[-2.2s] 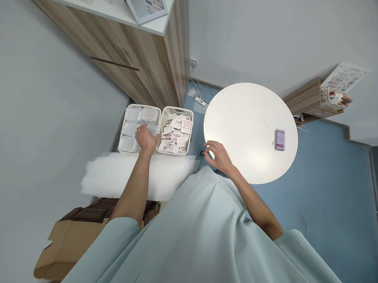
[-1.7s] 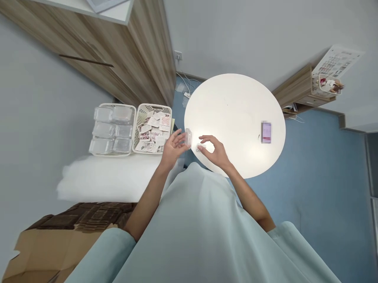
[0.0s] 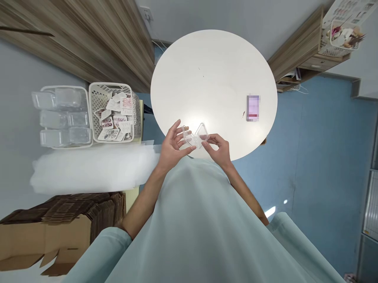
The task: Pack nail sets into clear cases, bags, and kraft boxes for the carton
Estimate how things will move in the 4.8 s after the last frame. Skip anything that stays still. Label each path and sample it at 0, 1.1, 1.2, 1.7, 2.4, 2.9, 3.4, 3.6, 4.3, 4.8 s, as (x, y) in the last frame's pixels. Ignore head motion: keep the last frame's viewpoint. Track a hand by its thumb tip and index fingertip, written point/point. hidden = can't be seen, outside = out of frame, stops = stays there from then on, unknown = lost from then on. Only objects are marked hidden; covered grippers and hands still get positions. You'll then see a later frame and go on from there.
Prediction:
clear hinged plastic case: (195, 137) (166, 151) (156, 150) (128, 154) (155, 146) (183, 140) (188, 144) (189, 146) (188, 150) (181, 151)
card of press-on nails: hidden hidden hidden (176, 132) (186, 130) (191, 144) (191, 154) (191, 156) (190, 158) (183, 153)
left hand: (197, 148)/(182, 119) (164, 153)/(161, 138) (156, 153)/(152, 140) (132, 159)/(127, 146) (155, 149)/(153, 135) (180, 146)/(178, 130) (184, 148)/(181, 132) (184, 149)/(181, 133) (183, 153)/(182, 138) (175, 143)/(175, 131)
right hand: (202, 142)/(205, 141) (177, 133)/(180, 138) (175, 131)/(178, 132) (177, 136)/(180, 129) (189, 132)/(193, 127) (195, 145)/(199, 138) (196, 152)/(196, 146) (195, 153)/(194, 147) (195, 128)/(196, 131) (193, 141)/(194, 139)

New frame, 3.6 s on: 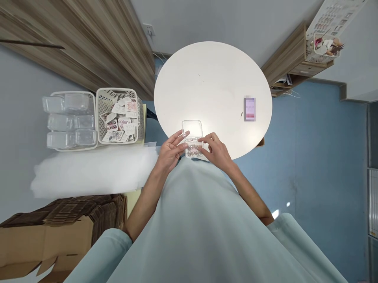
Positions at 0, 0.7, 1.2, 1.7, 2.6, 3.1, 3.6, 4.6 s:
clear hinged plastic case: (193, 139) (193, 143) (188, 143) (191, 140) (191, 140) (182, 140) (179, 137) (179, 136)
card of press-on nails: (194, 150) (194, 153) (188, 146) (191, 141) (190, 140) (183, 138) (179, 137) (179, 136)
left hand: (188, 143)/(184, 130) (187, 147)/(185, 134) (179, 138)/(179, 128) (182, 136)/(180, 125) (185, 145)/(182, 137) (178, 144)/(175, 140) (175, 140)/(174, 137) (119, 169)/(108, 166)
right hand: (198, 148)/(197, 142) (197, 123)/(198, 128) (197, 132)/(197, 133) (197, 150)/(198, 145) (196, 144)/(200, 149) (187, 144)/(190, 148) (185, 140)/(185, 145) (144, 152)/(149, 152)

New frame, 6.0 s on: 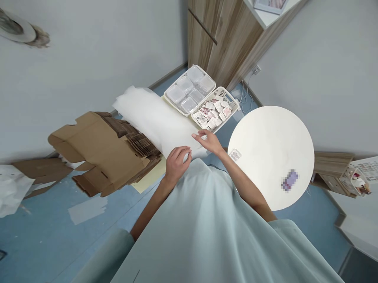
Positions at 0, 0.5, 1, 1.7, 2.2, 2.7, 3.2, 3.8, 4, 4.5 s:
clear hinged plastic case: (235, 155) (235, 155) hidden hidden hidden (236, 156) (249, 168) (248, 169) (247, 170) hidden
card of press-on nails: (235, 155) (235, 155) hidden hidden hidden (236, 156) (249, 168) (247, 169) (246, 171) hidden
white foam wrapping bag: (189, 146) (220, 158) (261, 159) (274, 172) (260, 164) (253, 166) (255, 167) (261, 166) (264, 167) (258, 163)
left hand: (190, 154)/(192, 153) (217, 161)/(221, 162) (255, 174)/(256, 168) (276, 169)/(272, 158) (254, 157)/(252, 149) (231, 158)/(238, 153) (244, 169)/(252, 166) (242, 169)/(250, 166) (242, 170)/(249, 167) (245, 166)/(248, 164)
right hand: (192, 134)/(197, 135) (220, 149)/(219, 157) (269, 167)/(265, 160) (282, 180)/(275, 176) (269, 171)/(271, 169) (264, 173)/(268, 172) (260, 180)/(266, 177) (255, 186)/(253, 186) (260, 186)/(258, 185) (247, 173)/(245, 170)

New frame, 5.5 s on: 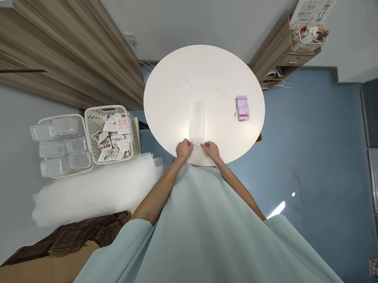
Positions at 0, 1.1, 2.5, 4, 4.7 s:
left hand: (190, 143)/(191, 145) (197, 155)/(204, 146) (192, 141)/(190, 135) (196, 139)/(194, 143) (196, 139)/(201, 130)
right hand: (201, 144)/(203, 146) (205, 146)/(207, 147) (203, 137)/(205, 136) (204, 139)/(205, 141) (202, 139)/(199, 132)

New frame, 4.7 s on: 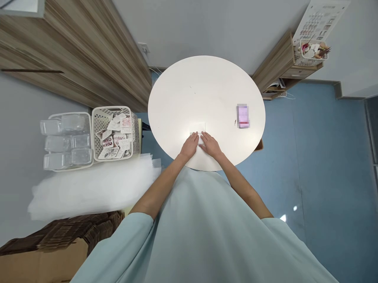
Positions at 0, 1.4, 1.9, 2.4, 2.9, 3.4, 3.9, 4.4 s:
white foam wrapping bag: (199, 135) (197, 138) (193, 139) (174, 142) (172, 142) stops
flat kraft box blank: hidden hidden hidden hidden hidden hidden (51, 281) outside
left hand: (195, 142)/(200, 134) (196, 142)/(193, 139) (190, 144)/(187, 137) (170, 147)/(168, 140) (172, 154)/(171, 149) (164, 178)/(161, 172) (109, 234)/(106, 225) (87, 259)/(86, 252)
right hand: (201, 143)/(199, 136) (199, 139)/(198, 132) (197, 144)/(196, 138) (177, 150)/(177, 142) (185, 152)/(181, 146) (183, 163)/(178, 161) (156, 195)/(155, 190) (105, 251)/(105, 244)

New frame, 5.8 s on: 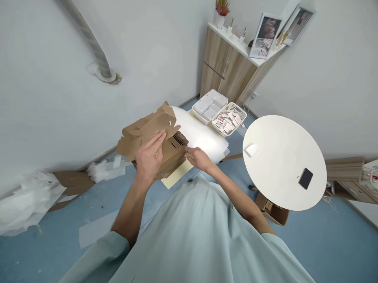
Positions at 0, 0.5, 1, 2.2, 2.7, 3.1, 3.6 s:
flat kraft box blank: (155, 134) (268, 137) (299, 164) (283, 168) stops
left hand: (159, 142)/(168, 133) (249, 156)/(270, 154) (276, 175)/(285, 179) (263, 175)/(267, 171) (263, 176)/(268, 171) (264, 174)/(267, 169) (264, 170)/(266, 164)
right hand: (186, 155)/(183, 153) (279, 148)/(276, 147) (304, 181)/(302, 186) (308, 173)/(306, 170) (299, 168)/(298, 165) (279, 171)/(281, 166) (274, 181)/(283, 168)

